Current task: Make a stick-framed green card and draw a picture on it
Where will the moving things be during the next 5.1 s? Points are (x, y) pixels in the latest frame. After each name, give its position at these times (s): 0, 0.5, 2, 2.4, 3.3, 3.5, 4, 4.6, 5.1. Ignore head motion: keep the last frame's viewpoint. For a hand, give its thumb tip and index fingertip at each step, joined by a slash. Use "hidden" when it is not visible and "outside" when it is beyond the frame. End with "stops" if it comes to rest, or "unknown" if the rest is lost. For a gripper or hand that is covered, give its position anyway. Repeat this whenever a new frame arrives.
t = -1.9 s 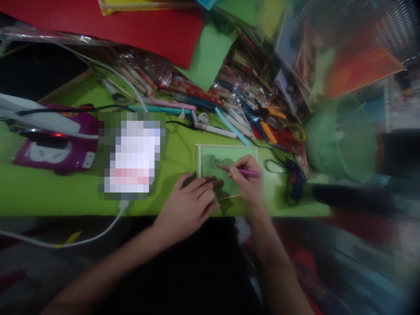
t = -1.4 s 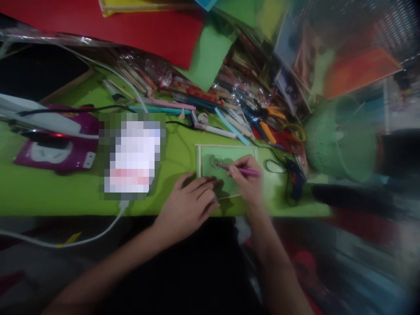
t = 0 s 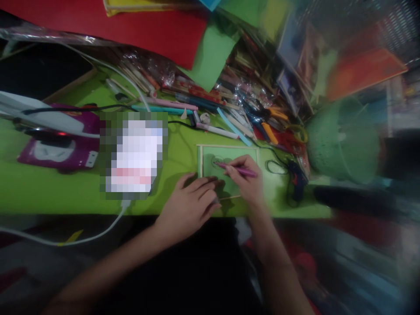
pink-purple pen: (238, 170) (237, 170) (239, 170) (258, 165) (274, 172) (275, 174) (264, 177) (247, 188) (243, 186)
left hand: (218, 200)/(218, 198) (218, 200)/(218, 198) (218, 200)/(218, 197) (217, 200)/(217, 198) (221, 203)/(215, 203) (216, 201)/(209, 201) (212, 199)/(206, 199) (211, 205)/(208, 202) (212, 206)/(209, 204)
right hand: (226, 166)/(230, 167) (226, 166)/(230, 168) (230, 165)/(234, 168) (254, 160)/(255, 164) (270, 169)/(272, 167) (269, 172)/(272, 167) (257, 175)/(258, 172) (239, 183)/(243, 184) (235, 182)/(238, 183)

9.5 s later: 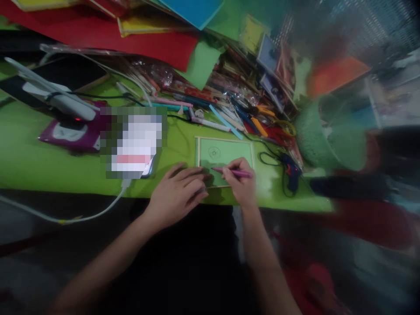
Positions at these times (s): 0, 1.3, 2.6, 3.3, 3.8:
right hand: (223, 168)/(227, 171) (232, 165)/(237, 168) (227, 166)/(231, 168) (228, 167)/(232, 169) (223, 168)/(227, 169)

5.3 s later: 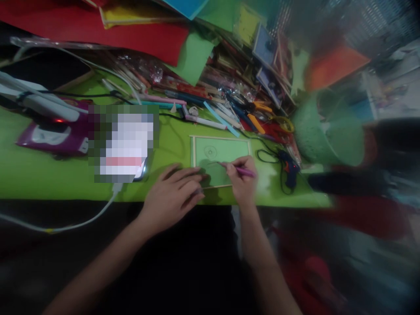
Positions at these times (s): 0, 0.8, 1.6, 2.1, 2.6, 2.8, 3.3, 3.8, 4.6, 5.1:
right hand: (228, 164)/(233, 166) (233, 161)/(234, 156) (224, 162)/(228, 163) stops

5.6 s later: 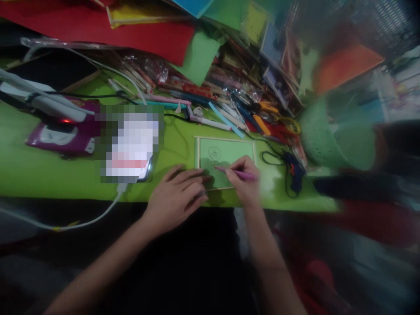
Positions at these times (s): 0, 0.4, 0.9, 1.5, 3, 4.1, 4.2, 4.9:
pink-purple pen: (236, 173) (235, 173) (235, 173) (237, 172) (239, 172) (282, 172) (284, 171) (281, 176)
left hand: (206, 195)/(203, 194) (206, 195)/(202, 196) (205, 194)/(202, 196) (206, 195)/(201, 196) (205, 195)/(203, 194) (199, 189)/(199, 192) (197, 187)/(198, 190) (196, 179)/(195, 175)
right hand: (227, 170)/(232, 171) (226, 170)/(231, 172) (226, 170)/(231, 172) (228, 168)/(233, 171) (231, 168)/(236, 171) (278, 165)/(281, 161) (282, 167)/(284, 162) (279, 171)/(277, 167)

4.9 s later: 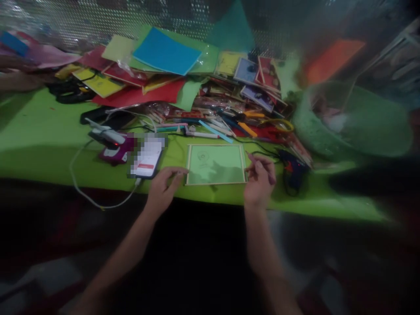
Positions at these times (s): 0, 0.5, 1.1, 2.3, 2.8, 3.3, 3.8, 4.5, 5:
pink-purple pen: (261, 168) (260, 169) (259, 171) (253, 165) (248, 155) (241, 155) (234, 154) (244, 153) hidden
left hand: (182, 173)/(186, 173) (179, 165)/(181, 164) (183, 164)/(184, 167) (189, 185)/(192, 184) stops
right hand: (256, 163)/(256, 160) (256, 162)/(256, 160) (253, 164)/(252, 161) (249, 163)/(251, 160) (241, 154)/(242, 154) (234, 152)/(238, 153) (227, 159)/(220, 153) (232, 156)/(234, 154) unknown

